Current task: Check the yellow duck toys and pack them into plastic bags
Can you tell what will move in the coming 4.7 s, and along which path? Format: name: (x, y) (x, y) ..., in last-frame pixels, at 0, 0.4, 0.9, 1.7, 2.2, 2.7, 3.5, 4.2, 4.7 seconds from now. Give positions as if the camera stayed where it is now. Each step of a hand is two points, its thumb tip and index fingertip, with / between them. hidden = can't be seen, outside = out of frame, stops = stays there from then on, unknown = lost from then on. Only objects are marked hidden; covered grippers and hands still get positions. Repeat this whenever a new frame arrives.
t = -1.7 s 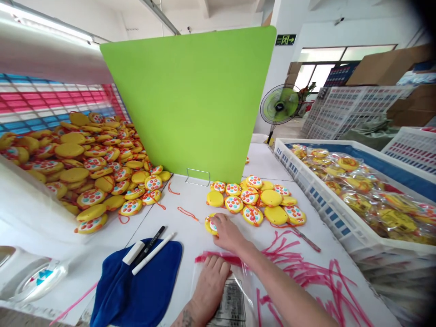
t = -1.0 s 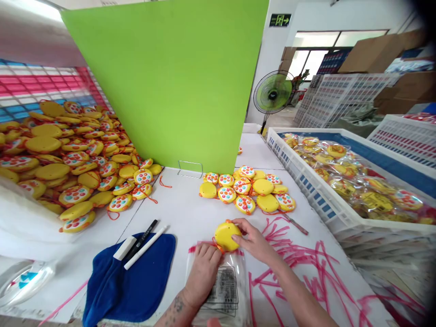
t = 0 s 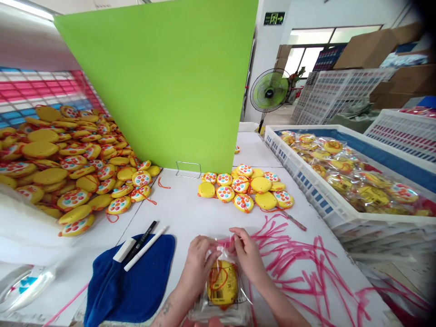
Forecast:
yellow duck toy: (222, 282) (222, 275) (225, 277) (226, 272) (227, 273) (229, 270) hidden hidden hidden
yellow duck toy: (244, 203) (244, 203) (244, 203) (244, 203) (244, 203) (244, 203) (244, 203) (237, 211) (233, 241)
clear plastic bag: (223, 281) (222, 271) (224, 279) (227, 271) (227, 270) (229, 271) hidden hidden hidden
pink adhesive backing strip: (224, 243) (224, 243) (243, 232) (266, 218) hidden hidden hidden hidden hidden
left hand: (217, 250)/(217, 249) (213, 245)/(213, 249) (219, 249)/(226, 250) (215, 248)/(216, 249) (211, 248)/(216, 246) (209, 251)/(210, 261) (217, 255)/(222, 253) (223, 254)/(224, 258) (223, 252)/(223, 238)
right hand: (235, 236)/(229, 231) (238, 236)/(233, 227) (222, 238)/(214, 228) (273, 210)/(277, 204) (238, 243)/(237, 240) (240, 235)/(237, 235) (289, 198)/(290, 186) (239, 220)/(233, 204) (244, 235)/(233, 220)

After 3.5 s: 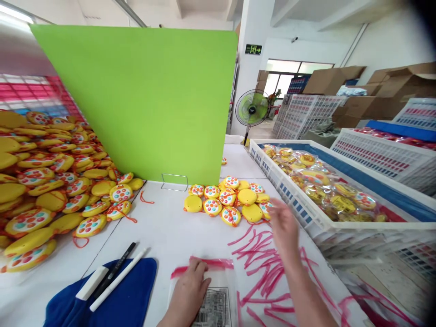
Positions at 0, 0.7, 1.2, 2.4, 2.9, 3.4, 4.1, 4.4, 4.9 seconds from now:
yellow duck toy: (231, 215) (225, 225) (221, 261) (212, 312) (210, 302) (212, 307) (211, 302) (212, 302) (211, 296)
clear plastic bag: (208, 297) (208, 297) (206, 311) (211, 308) (209, 299) (210, 310) (212, 299) stops
left hand: (205, 277)/(210, 274) (210, 276)/(212, 281) (210, 274)/(211, 258) (205, 273)/(206, 274) (199, 268)/(201, 276) (206, 276)/(215, 270) (199, 268)/(202, 268) (200, 272)/(201, 274) (194, 270)/(200, 265)
right hand: (273, 211)/(274, 199) (227, 235)/(221, 219) (232, 252)/(221, 237) (224, 258)/(219, 248) (227, 258)/(221, 246) (209, 263)/(197, 250) (303, 245)/(302, 236) (277, 233)/(276, 230) (228, 262)/(226, 260)

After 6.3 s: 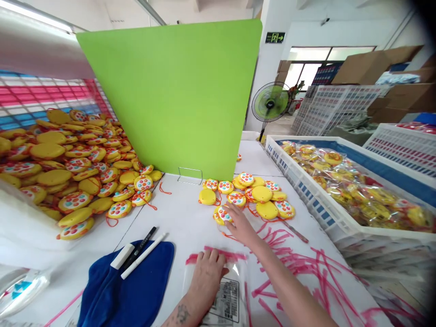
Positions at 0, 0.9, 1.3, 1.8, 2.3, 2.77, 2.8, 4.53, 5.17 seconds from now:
yellow duck toy: (223, 215) (235, 236) (227, 248) (225, 259) (223, 290) (225, 287) (225, 287) (223, 285) (222, 279)
clear plastic bag: (221, 292) (221, 292) (220, 294) (222, 290) (223, 289) (225, 283) (224, 283) (223, 284) (223, 279)
left hand: (223, 268)/(224, 263) (221, 265)/(223, 249) (219, 264)/(223, 263) (219, 258)/(222, 261) (218, 258)/(217, 253) (217, 256)/(215, 257) (217, 256)/(214, 259) (211, 254)/(208, 264) (208, 253)/(212, 248)
right hand: (229, 221)/(223, 208) (238, 243)/(235, 227) (228, 241)/(222, 236) (237, 239)/(233, 238) (238, 245)/(234, 232) (243, 246)/(238, 234) (243, 246)/(238, 234) (286, 269)/(285, 254) (237, 252)/(234, 249)

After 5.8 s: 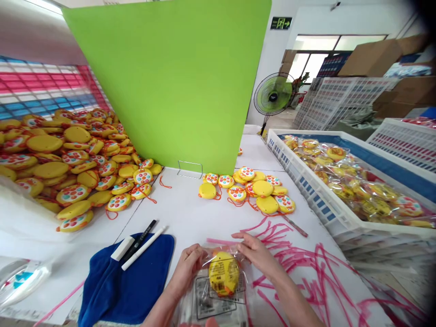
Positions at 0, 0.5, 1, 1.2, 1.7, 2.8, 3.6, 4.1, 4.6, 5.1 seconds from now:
yellow duck toy: (223, 272) (382, 174) hidden hidden hidden hidden hidden hidden hidden hidden
yellow duck toy: (267, 204) (267, 204) (257, 206) (251, 212) (249, 233) (227, 263) (220, 284) (224, 290) (224, 281) (224, 283)
clear plastic bag: (223, 274) (382, 174) hidden hidden hidden hidden hidden hidden hidden hidden
left hand: (205, 247)/(200, 261) (218, 264)/(223, 258) (221, 263)/(227, 259) (217, 264)/(223, 260) (224, 261)/(224, 261) (224, 259)/(226, 261) (215, 251)/(215, 258) (221, 257)/(229, 261) (214, 250)/(216, 253) (215, 252)/(214, 257)
right hand: (236, 243)/(232, 237) (310, 200)/(315, 191) (255, 210)/(263, 197) (251, 218)/(255, 203) (254, 236)/(251, 221) (239, 240)/(235, 237) (240, 241)/(235, 229) (222, 247)/(211, 234) (300, 245)/(298, 242) unknown

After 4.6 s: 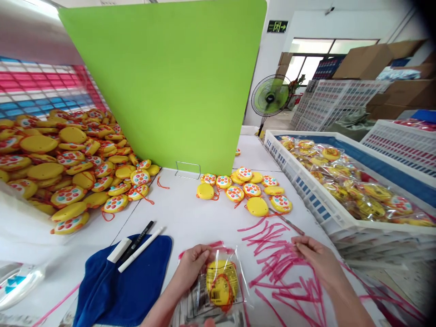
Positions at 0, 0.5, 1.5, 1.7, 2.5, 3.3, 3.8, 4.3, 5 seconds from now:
yellow duck toy: (222, 282) (222, 283) (220, 277) (218, 278) (222, 276) (402, 175) hidden hidden hidden
yellow duck toy: (257, 206) (257, 206) (257, 206) (257, 206) (257, 206) (257, 206) (247, 211) (234, 240) (215, 263)
clear plastic bag: (222, 280) (222, 281) (220, 278) (218, 279) (222, 276) (400, 175) hidden hidden hidden
left hand: (212, 251)/(214, 254) (213, 253)/(212, 258) (212, 253)/(218, 249) (211, 251)/(217, 250) (203, 258)/(204, 264) (216, 263)/(220, 260) (212, 257)/(212, 256) (215, 257)/(216, 245) (211, 255)/(214, 257)

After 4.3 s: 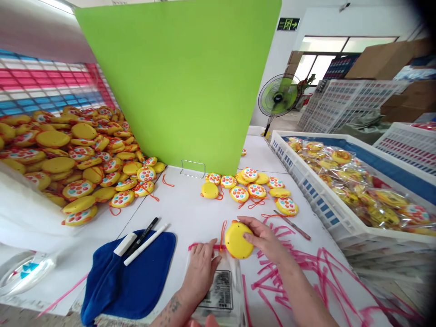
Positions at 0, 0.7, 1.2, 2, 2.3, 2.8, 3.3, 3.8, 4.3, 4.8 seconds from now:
yellow duck toy: (238, 240) (218, 262) (216, 289) (221, 279) (224, 281) (222, 278) (220, 277) (220, 276) (222, 271) (220, 272)
clear plastic bag: (217, 286) (218, 285) (218, 287) (218, 277) (221, 282) (222, 277) (220, 275) stops
pink adhesive backing strip: hidden hidden hidden (219, 244) (239, 239) (265, 233) hidden hidden hidden hidden
left hand: (218, 256)/(219, 244) (214, 254)/(217, 256) (217, 253)/(217, 259) (211, 246)/(209, 253) (216, 249)/(219, 251) (210, 248)/(212, 248) (209, 246)/(210, 245) (209, 246)/(210, 249) (207, 251)/(211, 248) unknown
right hand: (243, 232)/(238, 218) (229, 235)/(224, 231) (236, 241)/(233, 233) (234, 243)/(230, 230) (218, 245)/(207, 232) (275, 224)/(280, 223) (277, 219)/(284, 212) (234, 243)/(233, 238) (242, 248)/(239, 247) (233, 244)/(237, 250)

